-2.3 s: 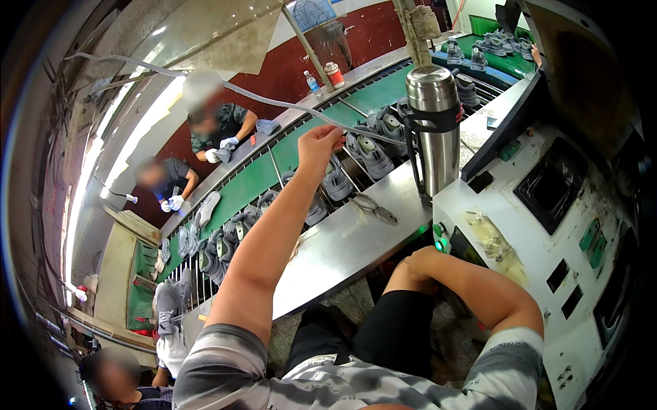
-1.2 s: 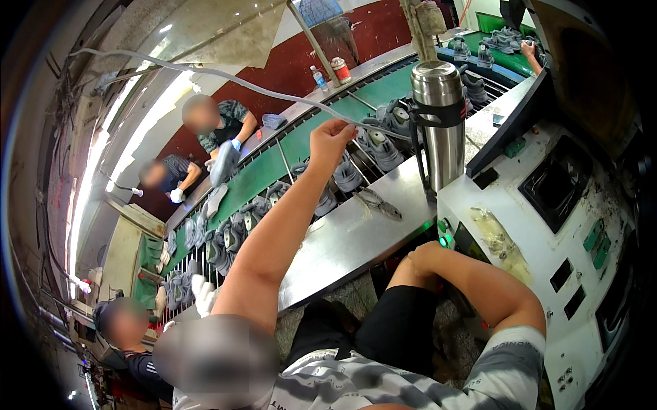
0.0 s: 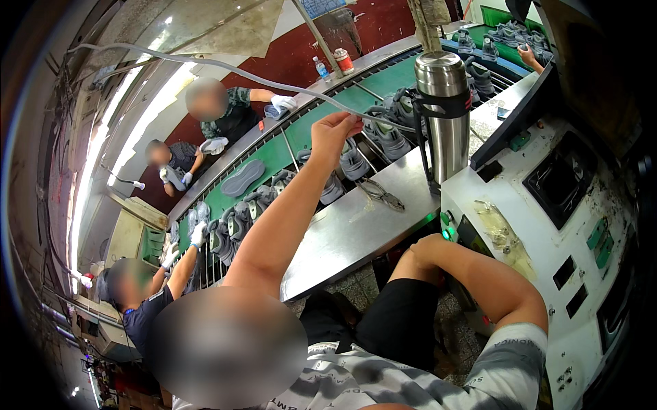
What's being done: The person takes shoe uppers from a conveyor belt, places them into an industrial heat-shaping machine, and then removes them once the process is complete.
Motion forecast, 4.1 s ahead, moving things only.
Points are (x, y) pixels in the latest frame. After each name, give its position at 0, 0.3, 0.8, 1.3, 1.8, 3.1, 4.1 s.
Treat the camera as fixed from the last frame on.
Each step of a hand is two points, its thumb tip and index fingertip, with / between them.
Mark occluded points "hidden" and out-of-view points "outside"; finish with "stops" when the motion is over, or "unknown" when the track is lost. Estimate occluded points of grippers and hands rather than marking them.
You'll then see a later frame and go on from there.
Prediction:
gray sneaker on green last: hidden hidden (257, 271) (257, 271) (257, 271) (355, 287) (629, 288)
left hand: (351, 117)/(356, 115) (351, 115)/(356, 115) (348, 181)/(352, 184) (365, 291)/(364, 291) (266, 278)/(265, 281) (327, 310)/(335, 287) (461, 312)/(459, 310)
right hand: (415, 257)/(422, 257) (415, 255)/(423, 257) (421, 259)/(420, 252) (432, 255)/(431, 243) (436, 255)/(434, 242) (378, 297)/(384, 279) unknown

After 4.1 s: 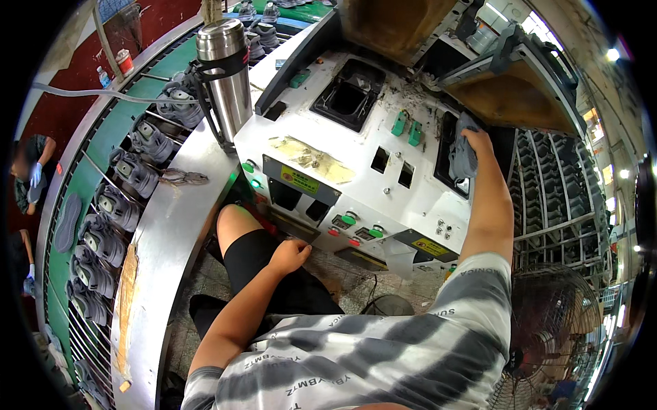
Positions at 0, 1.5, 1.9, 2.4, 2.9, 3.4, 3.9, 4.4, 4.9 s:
gray sneaker on green last: (68, 221) (68, 221) (68, 214) (73, 214) (61, 201) (152, 293) (304, 173) (374, 84) (347, 83)
left hand: (309, 248)/(307, 249) (86, 245)/(91, 232) (68, 214)/(77, 227) (74, 200)/(82, 232) (59, 209)/(68, 204) (162, 299)/(176, 270) (211, 245)/(218, 246) (174, 278)/(178, 281) (172, 282)/(176, 285)
right hand: (465, 133)/(479, 130) (209, 232)/(205, 224) (182, 226)/(169, 217) (181, 231)/(171, 223) (179, 226)/(167, 219) (183, 259)/(173, 264) (356, 154)/(328, 138) (387, 59)/(404, 65) (349, 69)/(375, 73)

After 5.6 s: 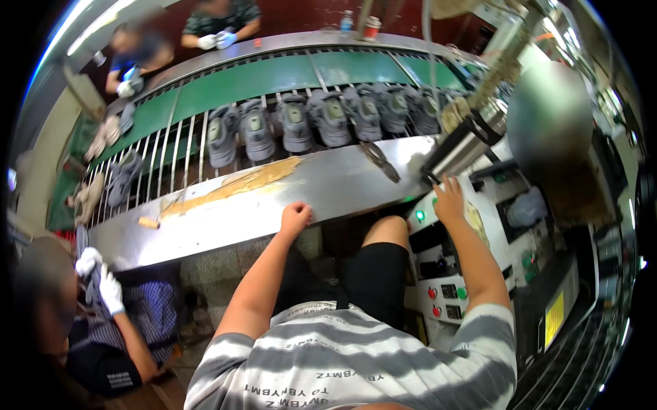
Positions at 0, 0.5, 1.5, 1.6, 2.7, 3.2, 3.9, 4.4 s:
gray sneaker on green last: (222, 135) (222, 135) (229, 132) (229, 133) (236, 132) stops
gray sneaker on green last: (257, 130) (260, 126) (260, 128) (260, 128) (263, 127) (263, 125) (275, 123) (275, 123)
left hand: (308, 207)/(309, 213) (264, 139)/(248, 129) (228, 138)/(214, 126) (229, 138)/(215, 126) (252, 130)/(241, 118) (264, 134)/(258, 124) (302, 189)/(296, 176) (297, 195)/(291, 184)
right hand: (437, 200)/(435, 185) (378, 225)/(396, 214) (373, 218)/(390, 215) (373, 218)/(390, 215) (370, 220)/(386, 218) (370, 221)/(384, 219) (480, 291)/(487, 287) (550, 302)/(562, 314)

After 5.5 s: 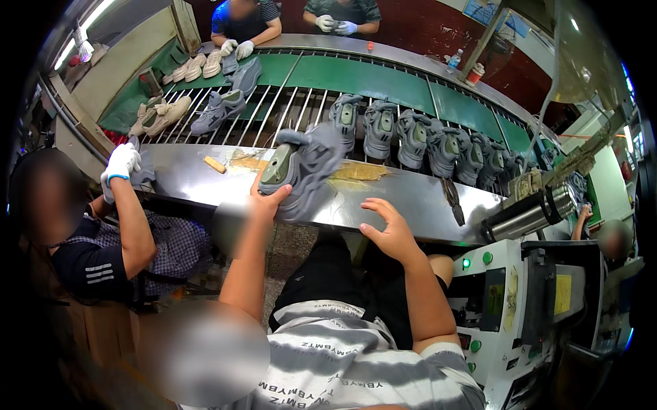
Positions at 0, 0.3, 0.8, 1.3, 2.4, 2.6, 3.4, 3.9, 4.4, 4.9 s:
gray sneaker on green last: (303, 169) (286, 158) (314, 109) (346, 123) stops
gray sneaker on green last: (245, 77) (245, 77) (245, 77) (245, 77) (291, 151) (327, 196) (466, 331) (441, 322) (441, 323) (464, 361)
left hand: (289, 187)/(275, 172) (288, 177)/(268, 161) (318, 134)/(302, 117) (255, 92)/(251, 75) (263, 191)/(284, 181) (290, 233)/(301, 220) (453, 279)/(463, 279) (438, 308)/(448, 293) (446, 290)/(444, 292) (427, 262)/(425, 263)
right hand: (364, 228)/(366, 207) (363, 201)/(368, 188) (355, 190)/(352, 177) (351, 191)/(349, 179) (357, 181)/(360, 172) (396, 209)/(410, 191) (473, 349)/(476, 317) (451, 328)/(436, 309) (449, 327)/(434, 308) (473, 373)/(461, 346)

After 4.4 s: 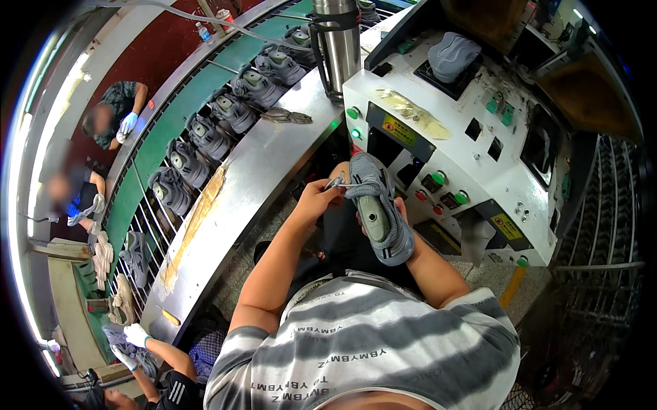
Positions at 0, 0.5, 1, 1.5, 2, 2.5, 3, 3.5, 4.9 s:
gray sneaker on green last: (453, 56) (453, 56) (453, 56) (453, 56) (453, 56) (453, 56) (453, 56) (453, 56) (411, 82)
gray sneaker on green last: (378, 208) (432, 213) (563, 165) (550, 145) (553, 149) (550, 144) (554, 145) (554, 145) hidden
left hand: (340, 186)/(343, 188) (317, 181)/(319, 182) (259, 177)/(257, 184) (259, 179)/(258, 189) (262, 182)/(261, 190) (265, 177)/(264, 186) (448, 210)/(444, 209) (334, 175)/(335, 175) (279, 220)/(277, 214)
right hand: (396, 198)/(364, 201) (458, 209)/(416, 204) (579, 169)/(585, 159) (551, 136)/(567, 139) (552, 139)/(568, 139) (551, 129)/(564, 137) (517, 263)/(514, 265) (425, 202)/(430, 198) (406, 108)/(413, 96)

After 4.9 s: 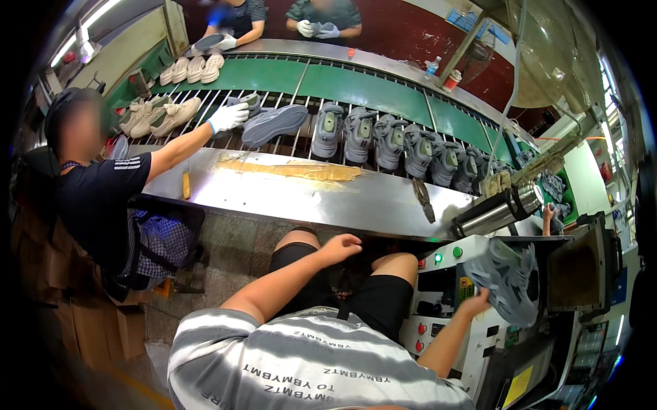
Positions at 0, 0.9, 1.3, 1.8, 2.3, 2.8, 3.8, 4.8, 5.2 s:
gray sneaker on green last: (505, 281) (284, 171) (290, 144) (290, 144) (290, 144) (290, 144) hidden hidden hidden
gray sneaker on green last: (274, 124) (274, 124) (281, 120) (281, 105) (307, 174) (411, 239) (523, 295) (528, 284) (528, 284)
left hand: (359, 249)/(359, 243) (265, 211)/(267, 187) (279, 138)/(281, 114) (287, 117)/(291, 101) (281, 177)/(299, 171) (394, 240)/(398, 252) (315, 222)/(318, 217) (388, 249)/(385, 245) (458, 249)/(455, 254)
right hand: (485, 286)/(493, 284) (342, 206)/(348, 196) (341, 207)/(347, 197) (337, 207)/(343, 196) (343, 194)/(331, 187) (432, 251)/(409, 227) (541, 276)/(549, 281) (487, 316)/(499, 312) (477, 391)/(487, 392)

